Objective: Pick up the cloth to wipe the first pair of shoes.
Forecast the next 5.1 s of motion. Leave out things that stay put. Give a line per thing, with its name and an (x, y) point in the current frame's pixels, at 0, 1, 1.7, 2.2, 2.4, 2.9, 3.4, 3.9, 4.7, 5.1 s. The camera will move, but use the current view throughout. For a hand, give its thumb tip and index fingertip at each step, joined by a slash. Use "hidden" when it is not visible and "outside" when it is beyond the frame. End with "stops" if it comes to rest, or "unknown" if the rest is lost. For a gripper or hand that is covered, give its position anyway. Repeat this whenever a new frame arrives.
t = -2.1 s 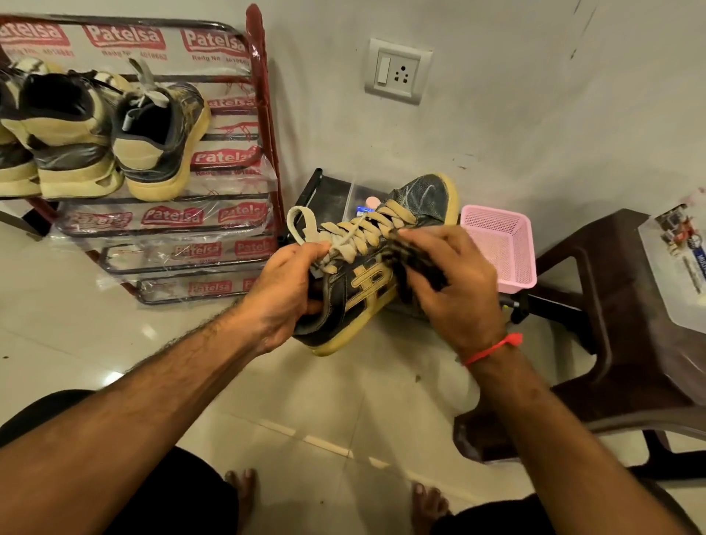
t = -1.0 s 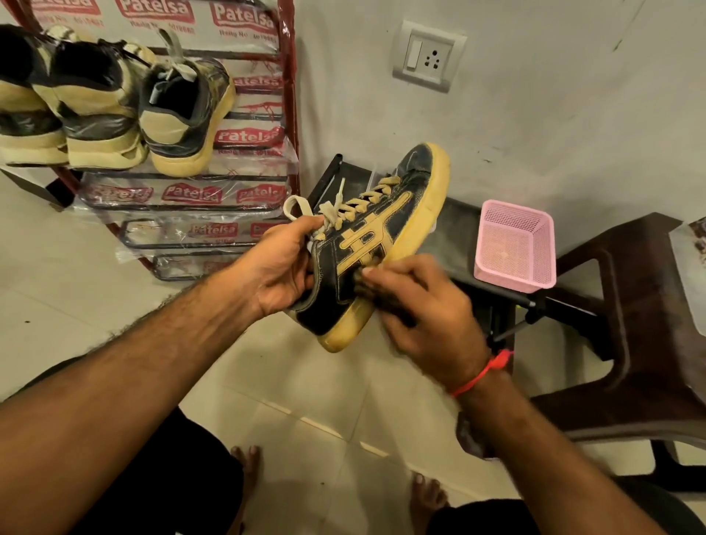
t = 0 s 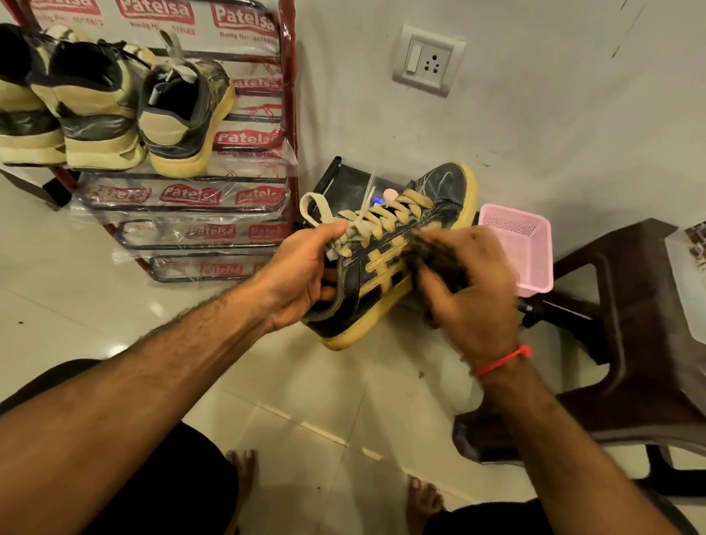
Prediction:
dark sneaker with yellow sole: (386, 252) (417, 223) (384, 226) (379, 238) (370, 234) (357, 240) (354, 237) (361, 250) (367, 252) (369, 248)
brown and black checked cloth: (432, 268) (409, 282) (413, 293) (446, 251) (411, 281) (434, 259) (388, 276) (410, 272) (422, 262) (417, 270)
left hand: (344, 227)/(368, 236) (390, 280)/(390, 255) (373, 291)/(376, 279) (368, 292)/(370, 279) (362, 289)/(364, 277) (347, 307)/(366, 283) (359, 319)/(376, 300) (353, 333)/(376, 307) (357, 330)/(383, 308) (364, 323)/(385, 303)
right hand: (425, 262)/(429, 229) (409, 266)/(410, 232) (426, 257)/(424, 221) (438, 252)/(442, 217) (413, 264)/(414, 229) (419, 255)/(424, 223) (385, 270)/(384, 234) (414, 248)/(418, 216) (411, 259)/(407, 230) (409, 258)/(408, 229)

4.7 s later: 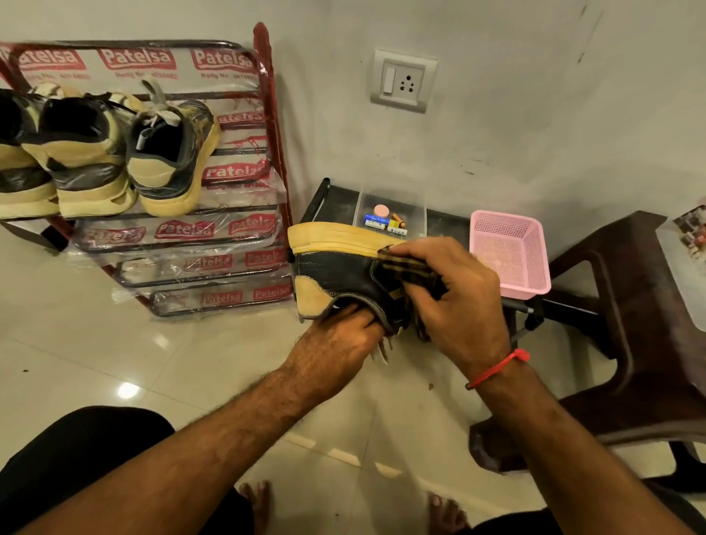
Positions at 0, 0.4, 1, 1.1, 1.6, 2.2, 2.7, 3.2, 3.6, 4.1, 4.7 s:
dark sneaker with yellow sole: (359, 274) (360, 270) (356, 259) (365, 270) (365, 277) (336, 284) (339, 295) (335, 292) (346, 295) (348, 304) (328, 252)
brown and black checked cloth: (410, 281) (407, 289) (397, 291) (392, 284) (414, 289) (395, 322) (421, 342) (402, 281) (399, 285) (379, 285) (453, 285)
left hand: (355, 352)/(380, 328) (362, 345)/(380, 323) (357, 292)/(373, 282) (359, 283)/(372, 280) (349, 265)/(343, 270) (302, 241)/(294, 261) (307, 250)/(296, 266) (307, 244)/(302, 260) (324, 249)/(314, 265) (341, 256)/(327, 271) (271, 211)/(264, 226)
right hand: (400, 279)/(392, 251) (398, 278)/(393, 251) (389, 283)/(390, 252) (375, 288)/(377, 257) (424, 268)/(422, 244) (393, 308)/(384, 282) (407, 312)/(392, 300) (399, 289)/(399, 243) (405, 293)/(391, 262) (390, 284)/(366, 273) (451, 277)/(442, 250)

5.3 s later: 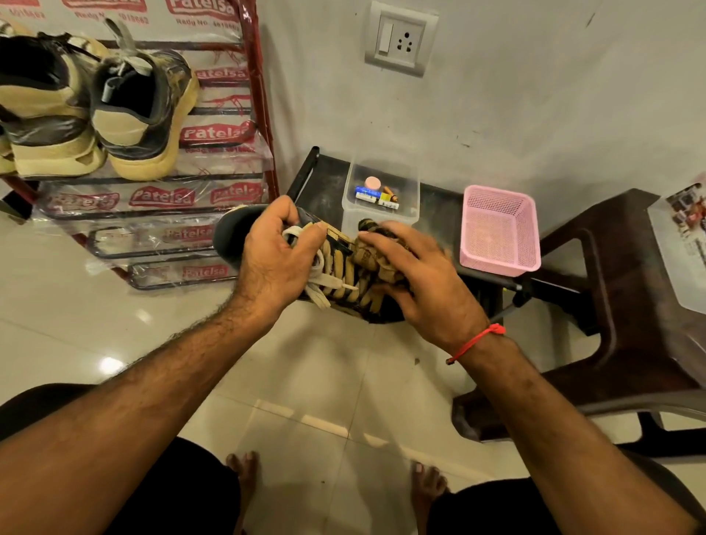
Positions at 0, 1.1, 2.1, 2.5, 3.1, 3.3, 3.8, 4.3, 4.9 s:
dark sneaker with yellow sole: (334, 268) (339, 309) (325, 333) (313, 287) (319, 287) (315, 287) (318, 295) (332, 291) (337, 288)
brown and black checked cloth: (377, 259) (409, 305) (379, 327) (363, 313) (361, 321) (332, 377) (341, 355) (333, 372) (347, 372)
left hand: (316, 219)/(301, 232) (320, 243)/(309, 251) (342, 266)/(321, 267) (336, 225)/(327, 223) (338, 209)/(320, 202) (343, 216)/(324, 209) (342, 230)/(321, 223) (356, 238)/(336, 234) (345, 227)/(327, 226)
right hand: (382, 286)/(368, 233) (417, 320)/(389, 316) (393, 335)/(360, 322) (367, 323)/(345, 296) (359, 335)/(335, 314) (334, 374)/(310, 353) (328, 375)/(314, 344) (321, 389)/(313, 364) (328, 388)/(331, 370)

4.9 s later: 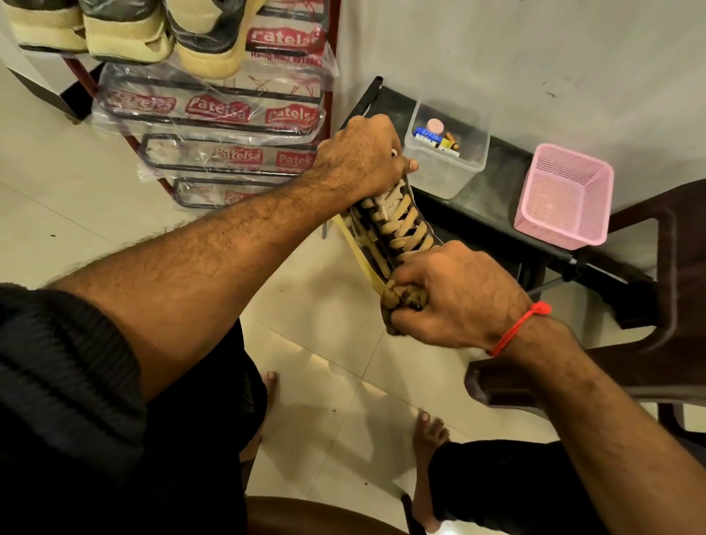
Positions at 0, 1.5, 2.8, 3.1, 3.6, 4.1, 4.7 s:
dark sneaker with yellow sole: (392, 224) (388, 228) (394, 204) (410, 226) (409, 231) (408, 205) (421, 201)
brown and black checked cloth: (403, 300) (437, 259) (472, 256) (477, 200) (467, 234) (471, 239) (485, 206)
left hand: (415, 158)/(393, 156) (426, 157)/(408, 161) (414, 121)/(404, 131) (437, 149)/(434, 151) (442, 154)/(429, 162) (422, 125)/(412, 143) (401, 125)/(403, 161)
right hand: (384, 310)/(384, 297) (430, 268)/(408, 248) (469, 257)/(452, 251) (475, 215)/(461, 178) (464, 230)/(445, 217) (469, 234)/(448, 228) (485, 215)/(488, 175)

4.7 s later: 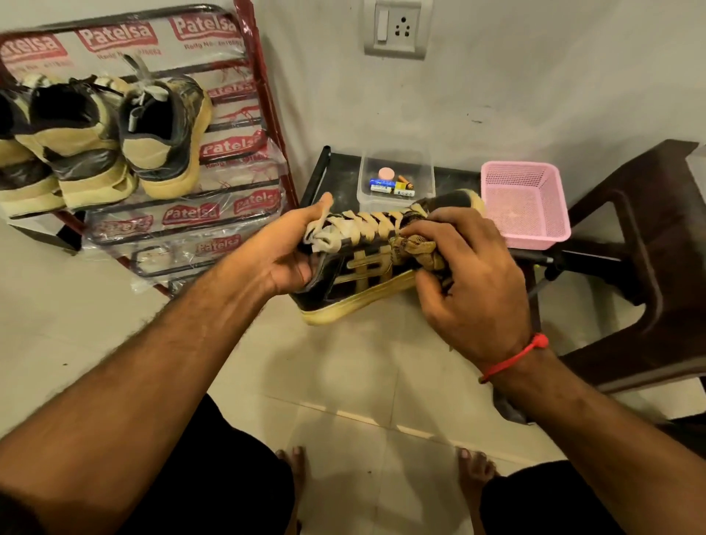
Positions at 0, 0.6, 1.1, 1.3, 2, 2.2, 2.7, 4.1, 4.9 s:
dark sneaker with yellow sole: (377, 254) (412, 224) (406, 225) (407, 237) (396, 256) (391, 204) (392, 219) (388, 270) (368, 242)
brown and black checked cloth: (422, 252) (384, 278) (386, 279) (469, 203) (449, 237) (394, 266) (440, 232) (423, 236) (358, 308)
left hand: (338, 197)/(352, 223) (356, 211)/(387, 225) (355, 214)/(385, 224) (365, 224)/(391, 225) (358, 214)/(381, 233) (347, 192)/(373, 199) (399, 221)/(404, 224) (388, 220)/(406, 229) (329, 203)/(348, 207)
right hand: (424, 260)/(417, 224) (386, 281)/(378, 250) (389, 278)/(387, 250) (451, 214)/(453, 190) (444, 243)/(438, 225) (391, 285)/(383, 251) (429, 240)/(437, 196) (419, 243)/(417, 200) (371, 303)/(367, 265)

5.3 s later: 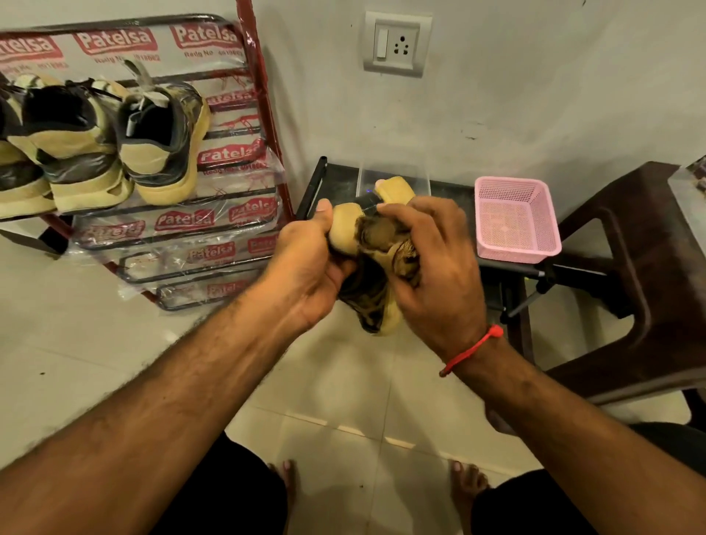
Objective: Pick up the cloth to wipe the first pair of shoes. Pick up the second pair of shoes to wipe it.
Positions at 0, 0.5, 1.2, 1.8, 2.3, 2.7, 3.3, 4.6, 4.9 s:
dark sneaker with yellow sole: (364, 259) (361, 259) (370, 207) (324, 247) (349, 268) (301, 217) (264, 184) (228, 111) (230, 116)
brown and black checked cloth: (388, 245) (392, 241) (417, 253) (369, 312) (383, 280) (385, 296) (412, 238) (339, 195) (337, 201)
left hand: (330, 203)/(355, 214) (344, 209)/(355, 222) (386, 195)/(381, 176) (283, 183)/(295, 187) (318, 198)/(330, 206) (216, 151)/(250, 157) (287, 224)/(290, 199) (218, 138)/(220, 106) (221, 142)/(183, 108)
right hand: (390, 247)/(394, 205) (403, 258)/(399, 212) (403, 257)/(414, 227) (361, 318)/(365, 285) (371, 291)/(375, 263) (375, 309)/(365, 289) (411, 219)/(408, 193) (340, 183)/(344, 164) (337, 184)/(341, 165)

